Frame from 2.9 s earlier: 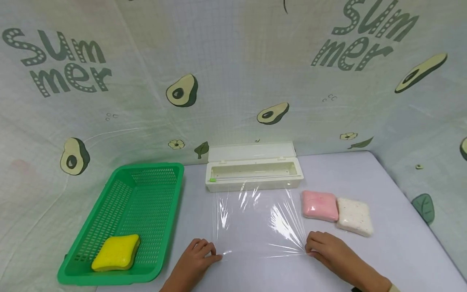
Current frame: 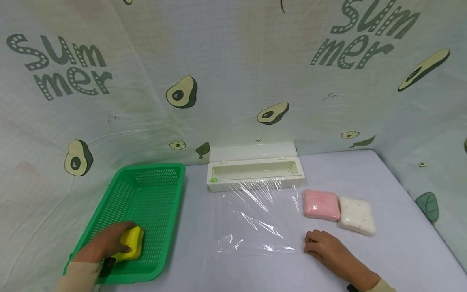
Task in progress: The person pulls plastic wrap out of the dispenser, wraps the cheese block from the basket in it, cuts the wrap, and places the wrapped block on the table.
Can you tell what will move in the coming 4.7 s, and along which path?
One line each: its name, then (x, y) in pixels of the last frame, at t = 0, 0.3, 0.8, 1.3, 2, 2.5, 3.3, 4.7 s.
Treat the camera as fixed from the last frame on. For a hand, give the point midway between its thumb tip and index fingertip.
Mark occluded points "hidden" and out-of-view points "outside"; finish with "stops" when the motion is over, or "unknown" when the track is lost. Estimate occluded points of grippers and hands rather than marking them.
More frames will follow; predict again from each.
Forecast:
yellow cheese block: (127, 244) (138, 233) (182, 218) (242, 228) (260, 231) (259, 226) (259, 226) (258, 219)
clear plastic wrap sheet: (259, 221) (259, 221) (259, 221) (259, 221) (259, 221) (259, 221) (259, 214) (258, 207)
left hand: (131, 244) (141, 231) (184, 219) (248, 228) (270, 230) (236, 249) (227, 247) (253, 228)
right hand: (310, 259) (309, 259) (310, 259) (310, 259) (309, 259) (307, 258) (306, 239) (269, 225)

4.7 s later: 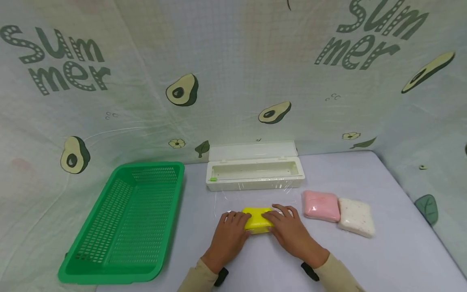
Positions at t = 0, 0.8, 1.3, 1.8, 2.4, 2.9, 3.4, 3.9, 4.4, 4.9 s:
yellow cheese block: (258, 220) (254, 196) (254, 193) (253, 193) (254, 194) (253, 193) (259, 191) stops
clear plastic wrap sheet: (258, 208) (255, 197) (255, 196) (254, 195) (254, 196) (253, 195) (262, 193) stops
left hand: (252, 229) (253, 197) (249, 195) (243, 195) (218, 178) stops
right hand: (268, 226) (260, 199) (262, 192) (259, 191) (259, 192) (254, 191) (220, 183) (211, 179) stops

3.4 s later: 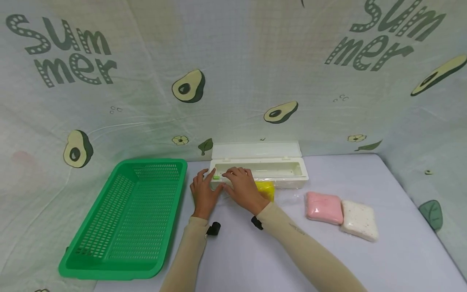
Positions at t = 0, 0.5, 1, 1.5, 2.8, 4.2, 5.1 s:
right hand: (224, 182) (215, 177) (221, 178) (218, 177) (221, 178) (230, 179) (220, 179)

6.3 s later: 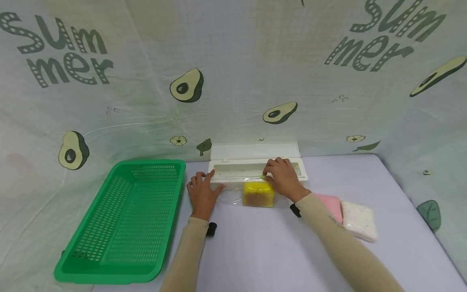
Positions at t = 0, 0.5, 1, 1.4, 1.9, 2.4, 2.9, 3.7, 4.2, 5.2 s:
yellow cheese block: (258, 194) (258, 194) (258, 194) (258, 194) (259, 193) (259, 213) (259, 216) (261, 225) (263, 226) (259, 225)
clear plastic wrap sheet: (257, 195) (257, 195) (257, 195) (257, 195) (261, 194) (260, 214) (260, 217) (267, 233) (265, 232) (258, 221)
small green slide cutter: (265, 178) (301, 177) stops
left hand: (219, 178) (219, 179) (219, 179) (220, 179) (250, 192) (250, 207) (251, 210) (262, 211) (262, 243) (257, 236)
right hand: (266, 180) (304, 179) (293, 179) (272, 189) (270, 193) (268, 208) (268, 212) (271, 228) (281, 240) (273, 229)

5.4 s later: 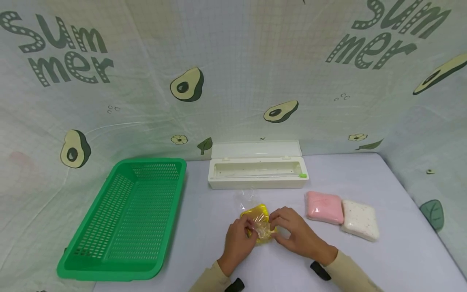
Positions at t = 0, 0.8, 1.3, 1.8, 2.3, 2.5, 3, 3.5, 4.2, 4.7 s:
yellow cheese block: (258, 224) (258, 226) (261, 227) (260, 227) (259, 228) (259, 228) (260, 231) (260, 231) (268, 240) (266, 240)
clear plastic wrap sheet: (258, 220) (258, 222) (260, 223) (259, 223) (259, 226) (259, 228) (260, 231) (260, 231) (268, 240) (266, 240)
left hand: (256, 233) (258, 245) (253, 219) (251, 211) (254, 214) (257, 221) (259, 241) (258, 238) (255, 229) (262, 241)
right hand: (272, 237) (267, 241) (262, 221) (263, 210) (266, 212) (268, 219) (269, 239) (272, 234) (276, 228) (275, 247)

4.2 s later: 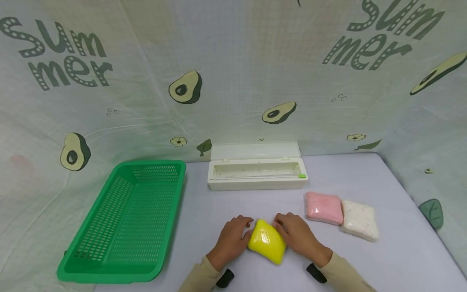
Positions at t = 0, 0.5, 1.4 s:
yellow cheese block: (267, 241) (266, 240) (325, 242)
clear plastic wrap sheet: (267, 241) (266, 240) (325, 242)
left hand: (255, 230) (261, 242) (316, 248)
right hand: (276, 229) (274, 248) (334, 250)

